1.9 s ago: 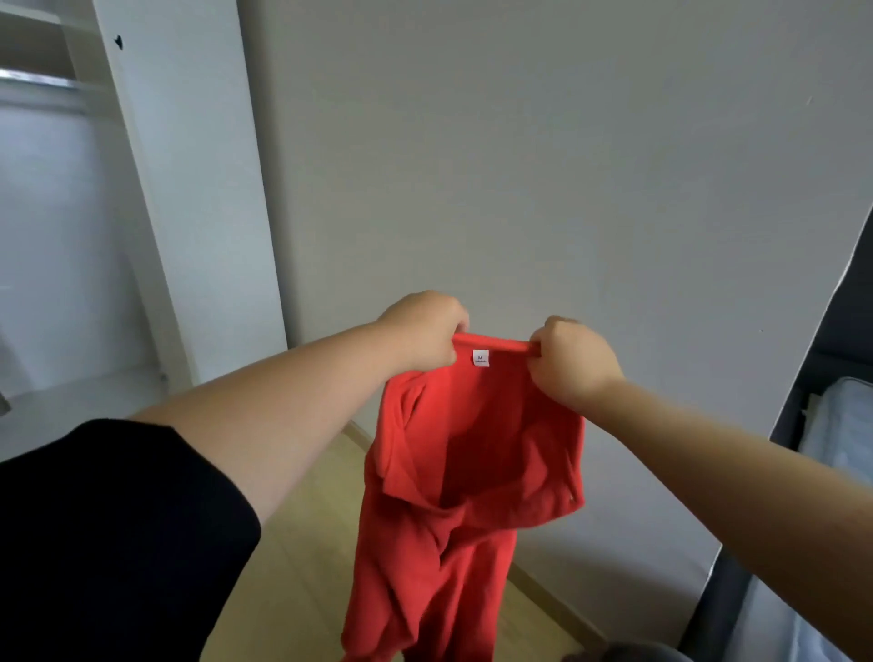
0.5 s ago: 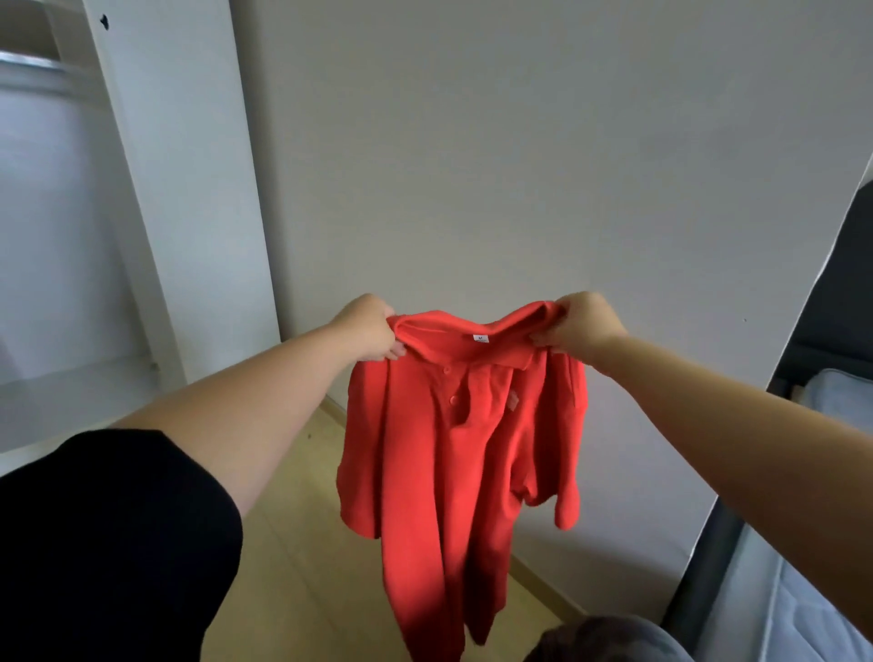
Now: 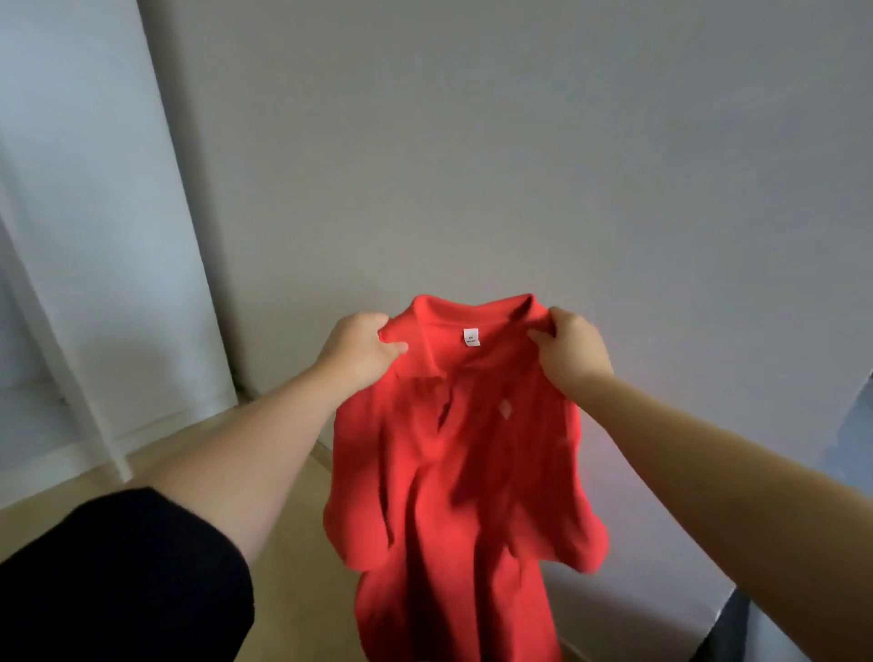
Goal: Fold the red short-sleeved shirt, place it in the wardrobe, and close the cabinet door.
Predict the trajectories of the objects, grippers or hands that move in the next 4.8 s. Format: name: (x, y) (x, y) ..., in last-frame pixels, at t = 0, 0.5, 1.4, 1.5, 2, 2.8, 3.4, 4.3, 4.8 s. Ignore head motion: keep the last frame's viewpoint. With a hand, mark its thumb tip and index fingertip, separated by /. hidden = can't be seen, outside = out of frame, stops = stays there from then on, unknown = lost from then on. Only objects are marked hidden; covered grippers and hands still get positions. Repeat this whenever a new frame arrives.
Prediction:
red short-sleeved polo shirt: (461, 498) (459, 450) hidden hidden outside outside outside outside outside
left hand: (405, 341)/(389, 348) (431, 354)/(411, 368) unknown
right hand: (537, 330)/(542, 335) (523, 346)/(529, 361) unknown

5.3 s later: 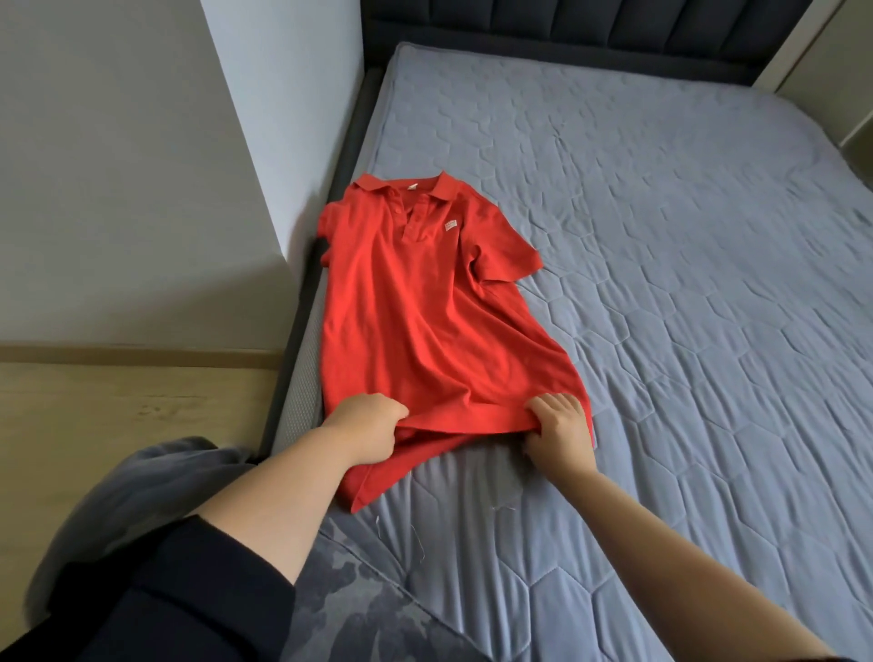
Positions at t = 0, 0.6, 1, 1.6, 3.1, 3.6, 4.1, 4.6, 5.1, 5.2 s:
red short-sleeved polo shirt: (432, 321) (433, 328) (436, 325) (442, 340) (436, 353) (432, 347) (433, 346) (446, 336) (441, 337) (442, 341)
left hand: (386, 431)/(392, 435) (337, 422)/(350, 414) (328, 410)/(326, 423) (294, 441)/(325, 425) (338, 489)/(326, 506) (367, 417)/(375, 378) (397, 339)/(394, 308) (405, 333)/(403, 302) (407, 332)/(401, 300) (411, 336)/(405, 303)
right hand: (538, 441)/(530, 421) (604, 410)/(599, 392) (615, 412)/(623, 391) (641, 434)/(642, 426) (558, 437)/(553, 439) (454, 401)/(457, 373) (501, 262)/(506, 282) (586, 219)/(609, 210) (545, 297)/(554, 305) (542, 313)/(554, 319)

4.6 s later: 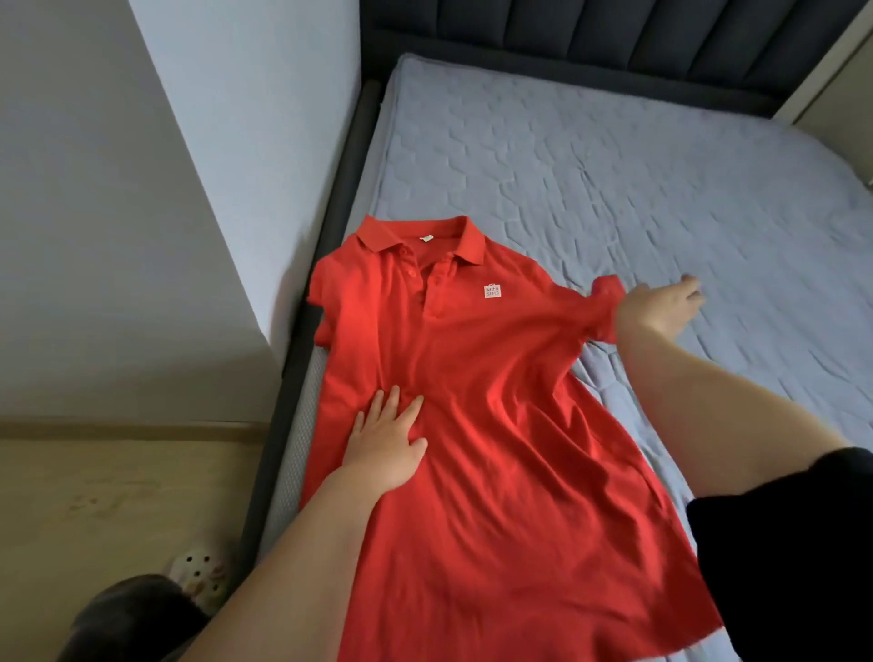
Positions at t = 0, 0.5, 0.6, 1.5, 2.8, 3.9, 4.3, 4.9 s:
red short-sleeved polo shirt: (475, 437) (467, 437) (470, 445) (481, 452) (504, 516) (489, 501) (482, 452) (480, 460)
left hand: (421, 433)/(418, 388) (425, 435)/(416, 389) (431, 442)/(422, 395) (539, 630)/(557, 611) (362, 590)/(351, 596) (354, 476)/(353, 466) (340, 346)/(367, 357) (245, 378)/(261, 398)
right hand: (656, 294)/(683, 282) (599, 388)/(606, 392) (598, 410)/(608, 412) (697, 520)/(708, 549) (481, 501)/(493, 456) (430, 432)/(450, 391) (395, 406)/(442, 357) (393, 406)/(442, 357)

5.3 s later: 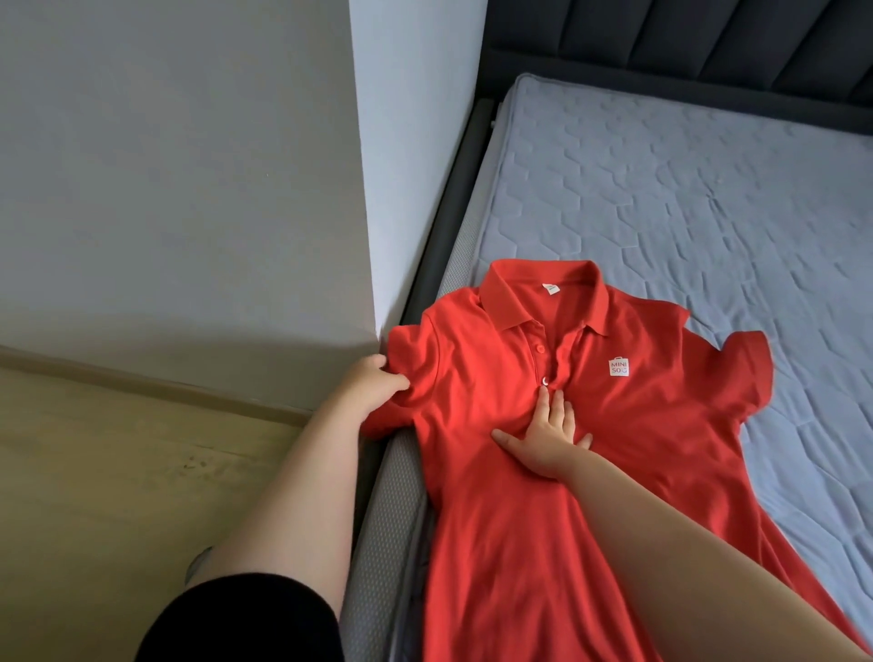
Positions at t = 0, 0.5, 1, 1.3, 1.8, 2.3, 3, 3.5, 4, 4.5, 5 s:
left hand: (407, 379)/(402, 371) (421, 379)/(413, 379) (402, 367)/(394, 373) (355, 364)/(357, 376) (386, 406)/(380, 418) (332, 373)/(340, 386) (456, 442)/(434, 391) (400, 434)/(398, 442) (451, 461)/(454, 441) (461, 413)/(433, 399) (462, 442)/(448, 388)
right hand: (488, 429)/(545, 385) (486, 429)/(544, 385) (485, 429)/(544, 386) (486, 429)/(545, 385) (485, 427)/(544, 385) (485, 426)/(545, 384) (548, 396)/(548, 388) (509, 359)/(505, 372) (528, 390)/(531, 388) (484, 315)/(495, 336) (489, 400)/(491, 366)

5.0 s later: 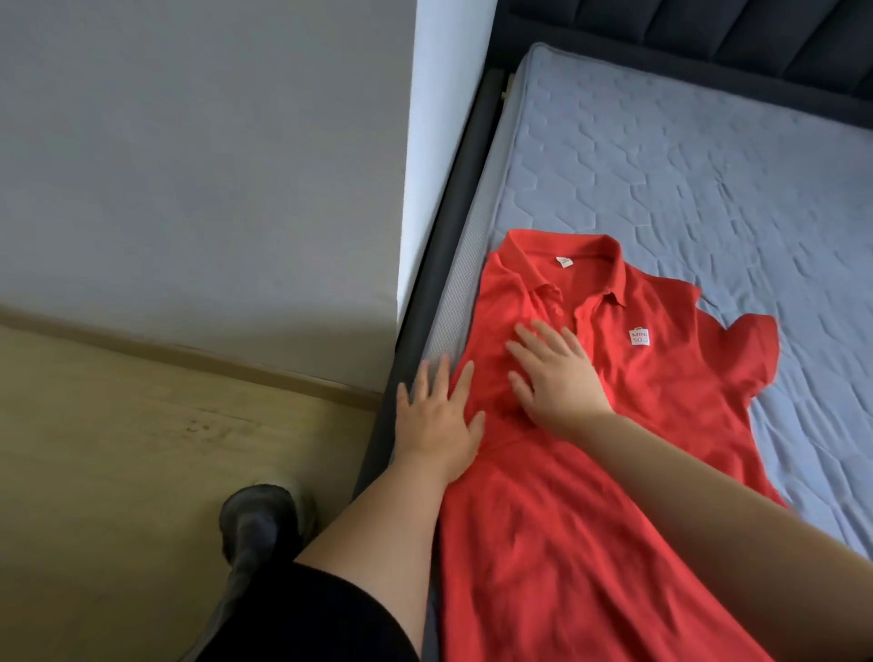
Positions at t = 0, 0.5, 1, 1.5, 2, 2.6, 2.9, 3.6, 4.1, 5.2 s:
red short-sleeved polo shirt: (593, 464) (604, 481) (603, 485) (595, 482) (604, 491) (589, 476) (582, 458) (591, 451) (621, 545) (633, 570)
left hand: (481, 408)/(468, 354) (559, 427)/(553, 371) (629, 459)/(617, 404) (628, 461)/(608, 410) (618, 451)/(606, 370) (545, 386)/(557, 364) (490, 323)/(483, 291) (514, 280)/(512, 276) (468, 416)/(489, 415) (543, 431)/(513, 438)
right hand: (511, 367)/(512, 334) (645, 389)/(668, 363) (739, 367)/(743, 383) (668, 424)/(671, 382) (671, 456)/(671, 422) (621, 392)/(620, 364) (679, 308)/(664, 318) (662, 295)/(663, 284) (754, 459)/(731, 430) (751, 502)/(748, 470)

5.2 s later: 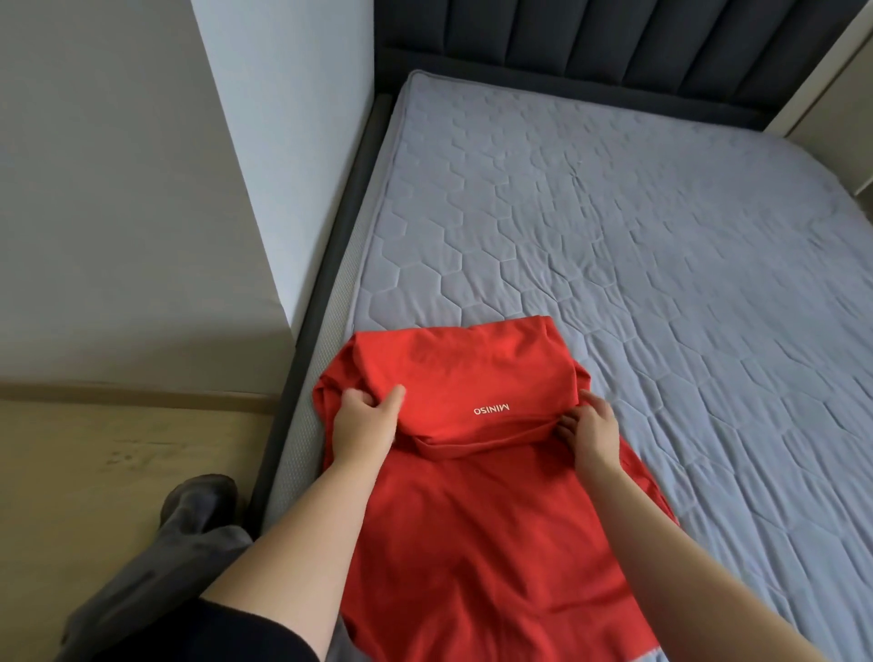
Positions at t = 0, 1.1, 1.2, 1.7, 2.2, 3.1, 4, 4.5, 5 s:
red short-sleeved polo shirt: (484, 485) (484, 480) (485, 482) (474, 466) (475, 416) (482, 475) (485, 464) (491, 469) (481, 469)
left hand: (400, 388)/(380, 398) (433, 429)/(420, 404) (430, 430)/(413, 402) (406, 356)/(399, 330) (375, 283)/(358, 268) (404, 546)/(414, 520) (463, 516)/(470, 455) (489, 536)/(489, 470) (397, 452)/(375, 416)
right hand: (573, 418)/(569, 394) (524, 417)/(536, 376) (522, 414)/(531, 379) (494, 359)/(475, 318) (557, 277)/(548, 272) (616, 538)/(601, 512) (626, 374)/(623, 389) (535, 456)/(532, 419) (487, 430)/(501, 391)

